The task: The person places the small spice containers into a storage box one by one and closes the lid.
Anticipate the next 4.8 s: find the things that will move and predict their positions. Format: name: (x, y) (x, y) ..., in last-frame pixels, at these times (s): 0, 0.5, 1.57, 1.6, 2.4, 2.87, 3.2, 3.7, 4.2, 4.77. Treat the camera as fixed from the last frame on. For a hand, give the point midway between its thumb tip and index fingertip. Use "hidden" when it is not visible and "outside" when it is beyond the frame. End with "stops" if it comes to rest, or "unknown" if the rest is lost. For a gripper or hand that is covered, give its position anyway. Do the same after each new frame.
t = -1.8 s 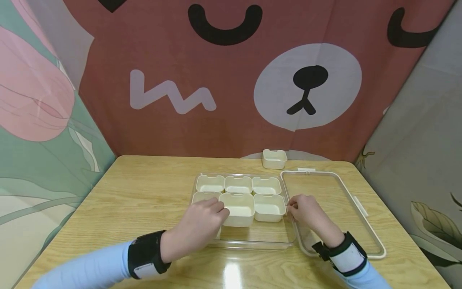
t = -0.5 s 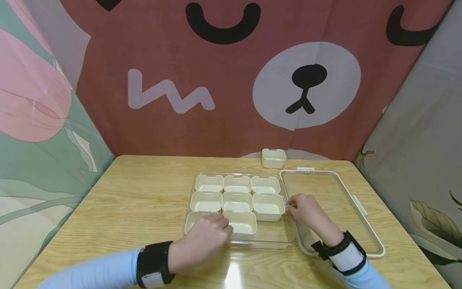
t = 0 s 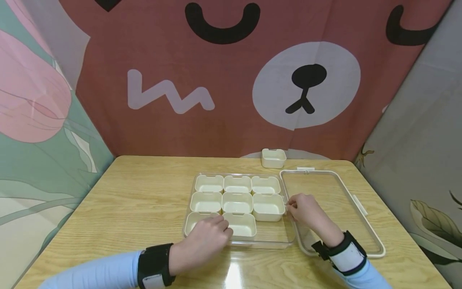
left hand: (223, 234) (222, 236) (222, 234) (222, 233) (222, 234) (222, 232) (225, 230) (244, 195) (256, 172) (265, 159)

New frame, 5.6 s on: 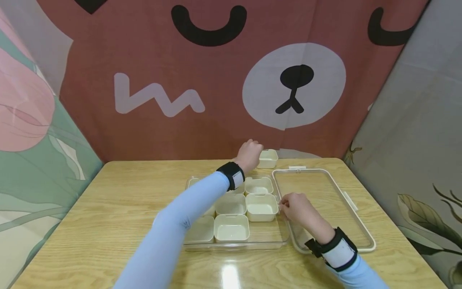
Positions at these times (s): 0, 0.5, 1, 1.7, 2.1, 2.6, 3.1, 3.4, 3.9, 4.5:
small cream spice container: (267, 159) (267, 159) (268, 158) (268, 159) (268, 159) (267, 159) (269, 156) (269, 155) (269, 159) (264, 169)
left hand: (261, 154) (264, 156) (264, 158) (265, 158) (264, 157) (265, 155) (264, 157) (263, 158) (258, 164) (252, 175)

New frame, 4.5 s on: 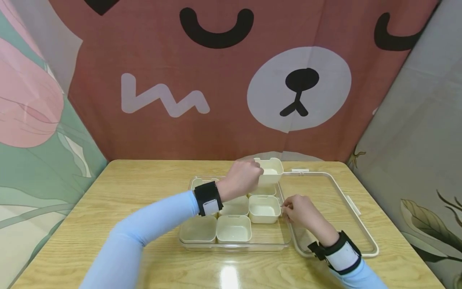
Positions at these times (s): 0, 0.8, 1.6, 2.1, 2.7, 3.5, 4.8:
small cream spice container: (269, 170) (267, 187) (269, 206) (269, 212) (272, 222) (276, 230) (273, 231)
left hand: (256, 177) (250, 194) (249, 213) (249, 221) (254, 228) (260, 238) (258, 243)

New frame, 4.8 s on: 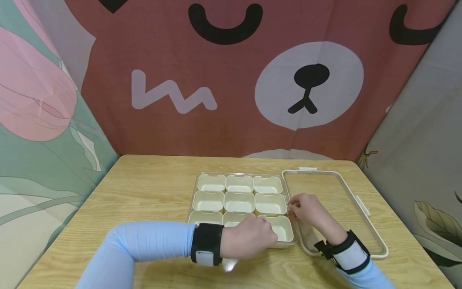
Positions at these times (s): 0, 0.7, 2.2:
left hand: (264, 241) (261, 240) (199, 187)
right hand: (291, 209) (291, 209) (316, 206)

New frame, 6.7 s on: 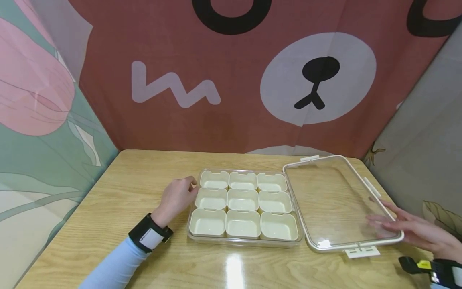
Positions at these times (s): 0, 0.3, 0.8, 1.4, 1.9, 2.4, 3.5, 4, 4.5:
clear lid with white rim and latches: (339, 201) (337, 198) (337, 197) (337, 195) (341, 192) (338, 181) (313, 182) (299, 186) (283, 192)
left hand: (199, 187) (199, 187) (199, 188) (199, 188) (199, 187) (199, 188) (198, 190) (196, 195) (180, 193)

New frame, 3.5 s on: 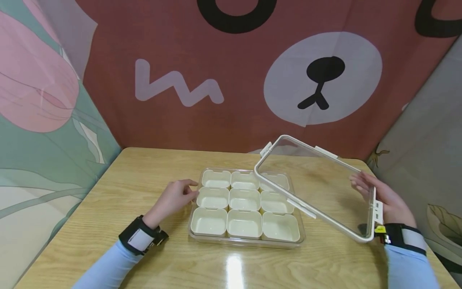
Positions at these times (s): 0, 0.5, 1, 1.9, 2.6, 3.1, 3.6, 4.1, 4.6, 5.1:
clear lid with white rim and latches: (315, 183) (301, 187) (284, 193) (262, 197) (252, 200) stops
left hand: (200, 190) (197, 194) (181, 192) (169, 189) (163, 187) (160, 187) stops
right hand: (364, 174) (347, 171) (327, 170) (300, 169) (287, 170) (283, 171) (281, 173) (286, 170) stops

